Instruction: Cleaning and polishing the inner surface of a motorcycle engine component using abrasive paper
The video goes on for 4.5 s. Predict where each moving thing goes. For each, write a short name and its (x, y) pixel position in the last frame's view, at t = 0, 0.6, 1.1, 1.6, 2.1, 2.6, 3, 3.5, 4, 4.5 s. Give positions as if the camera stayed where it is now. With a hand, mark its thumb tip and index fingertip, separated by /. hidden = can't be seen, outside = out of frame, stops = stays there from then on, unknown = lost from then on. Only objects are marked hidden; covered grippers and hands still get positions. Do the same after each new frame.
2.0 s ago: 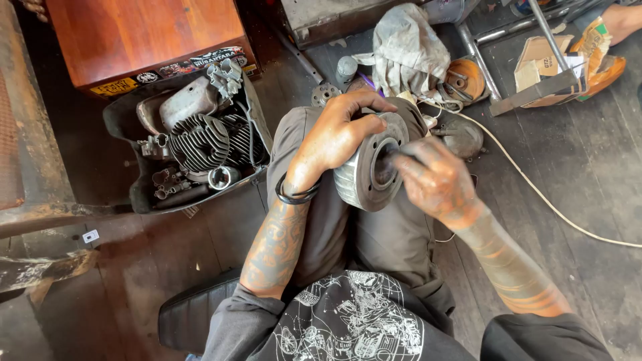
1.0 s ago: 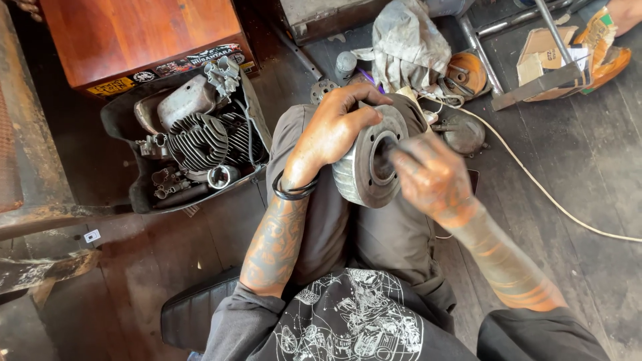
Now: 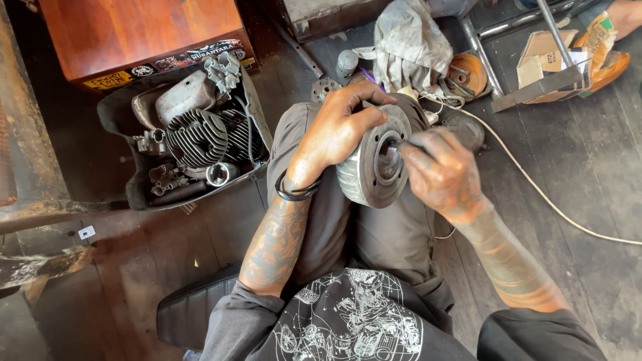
small dark piece of abrasive paper: (403, 145) (402, 145) (388, 155) (387, 154) (388, 153) (386, 151) (387, 148) (385, 149) (390, 147) (393, 146)
left hand: (381, 118)/(393, 110) (378, 120)/(391, 110) (379, 122)/(387, 113) (375, 124)/(388, 114) (370, 120)/(384, 112) (376, 120)/(387, 111) (373, 118)/(385, 110) (374, 120)/(383, 110) (370, 121)/(380, 111) (374, 114)/(386, 106)
right hand: (403, 146)/(402, 152) (404, 142)/(401, 150) (390, 159)/(389, 165) (396, 157)/(390, 160) (393, 153)/(392, 158) (384, 160)/(382, 166) (392, 152)/(386, 159) (390, 151)/(386, 162) (393, 147)/(392, 153) (400, 155)/(392, 153)

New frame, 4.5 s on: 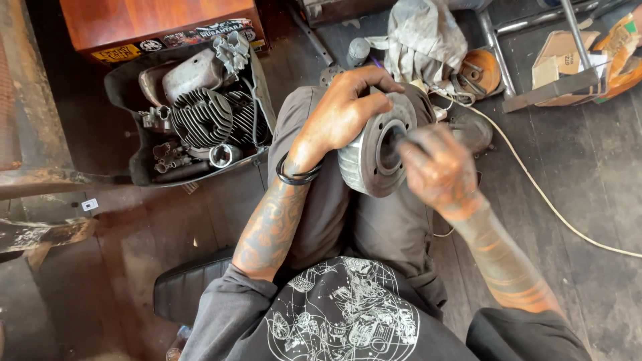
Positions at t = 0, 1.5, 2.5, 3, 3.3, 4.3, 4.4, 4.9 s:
small dark piece of abrasive paper: (399, 138) (401, 140) (393, 143) (400, 138) (394, 144) (392, 146) (395, 143) (389, 148)
right hand: (406, 148)/(398, 145) (405, 140)/(402, 143) (395, 148)/(394, 157) (397, 145)/(398, 150) (396, 149)/(395, 156) (396, 149)/(394, 155) (401, 146)/(398, 151) (391, 151)/(388, 157)

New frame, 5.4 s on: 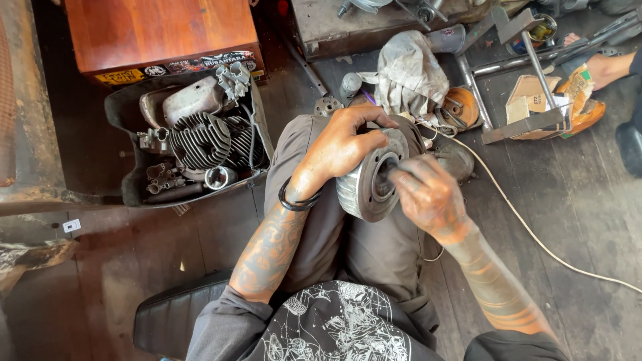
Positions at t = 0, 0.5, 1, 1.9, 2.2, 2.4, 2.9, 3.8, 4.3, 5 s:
small dark piece of abrasive paper: (388, 171) (400, 161) (396, 165) (394, 168) (389, 172) (389, 172) (391, 169) (391, 180) (389, 172) (387, 174)
right hand: (393, 169)/(391, 177) (401, 162)/(399, 169) (399, 167)/(398, 173) (394, 170)/(396, 177) (389, 176)/(389, 183) (389, 177)/(390, 184) (395, 174)/(393, 181) (394, 179)/(390, 187) (390, 171)/(387, 178) (387, 180)/(387, 190)

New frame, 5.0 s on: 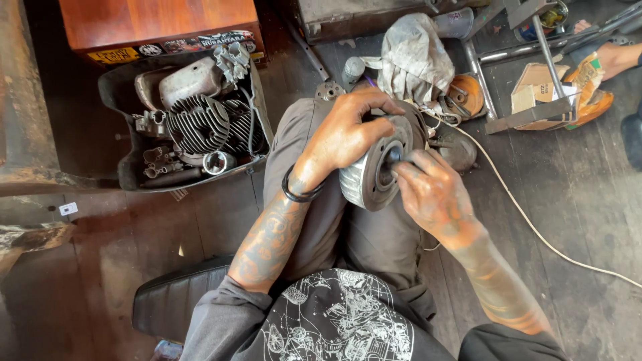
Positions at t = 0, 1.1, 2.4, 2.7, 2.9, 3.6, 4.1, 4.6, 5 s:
small dark piece of abrasive paper: (392, 162) (394, 158) (397, 160) (400, 157) (398, 155) (398, 150) (391, 158) (392, 162) (390, 164)
right hand: (392, 168)/(391, 178) (398, 157)/(397, 168) (401, 161)/(399, 166) (404, 160)/(402, 163) (405, 156)/(403, 161) (403, 151)/(402, 153) (390, 163)/(391, 167) (393, 168)/(394, 168) (390, 170)/(390, 173)

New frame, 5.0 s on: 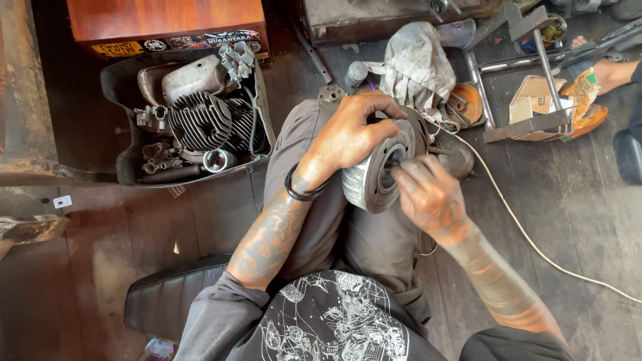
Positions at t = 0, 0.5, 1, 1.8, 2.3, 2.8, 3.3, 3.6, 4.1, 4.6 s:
small dark piece of abrasive paper: (394, 165) (406, 155) (396, 161) (396, 171) (392, 170) (390, 172) (394, 167) (407, 160) (405, 166) (394, 169)
right hand: (395, 171)/(394, 174) (414, 157)/(411, 160) (403, 164)/(399, 168) (396, 172)/(403, 173) (394, 175)/(397, 174) (394, 176)/(395, 175) (392, 176)/(396, 179) (408, 164)/(414, 162) (402, 170)/(411, 173) (400, 170)/(402, 175)

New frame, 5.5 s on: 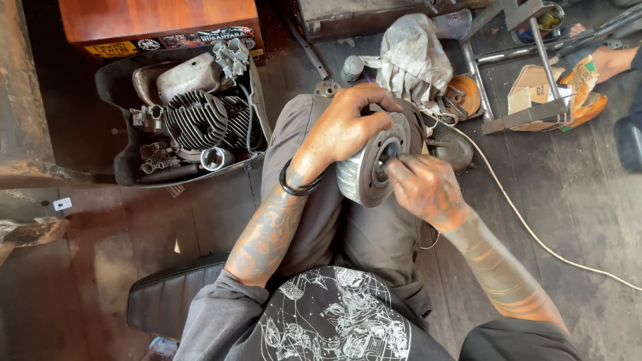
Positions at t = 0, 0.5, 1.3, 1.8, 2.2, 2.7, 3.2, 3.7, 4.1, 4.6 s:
small dark piece of abrasive paper: (386, 162) (386, 166) (396, 159) (401, 154) (386, 162) (388, 161) (385, 157) (388, 164) (394, 158) (387, 160)
right hand: (390, 167)/(393, 169) (394, 168)/(394, 170) (401, 158)/(411, 163) (409, 151)/(414, 157) (394, 165)/(396, 167) (391, 164)/(396, 168) (388, 163)/(395, 167) (390, 167)/(395, 170) (398, 161)/(405, 162) (387, 165)/(393, 165)

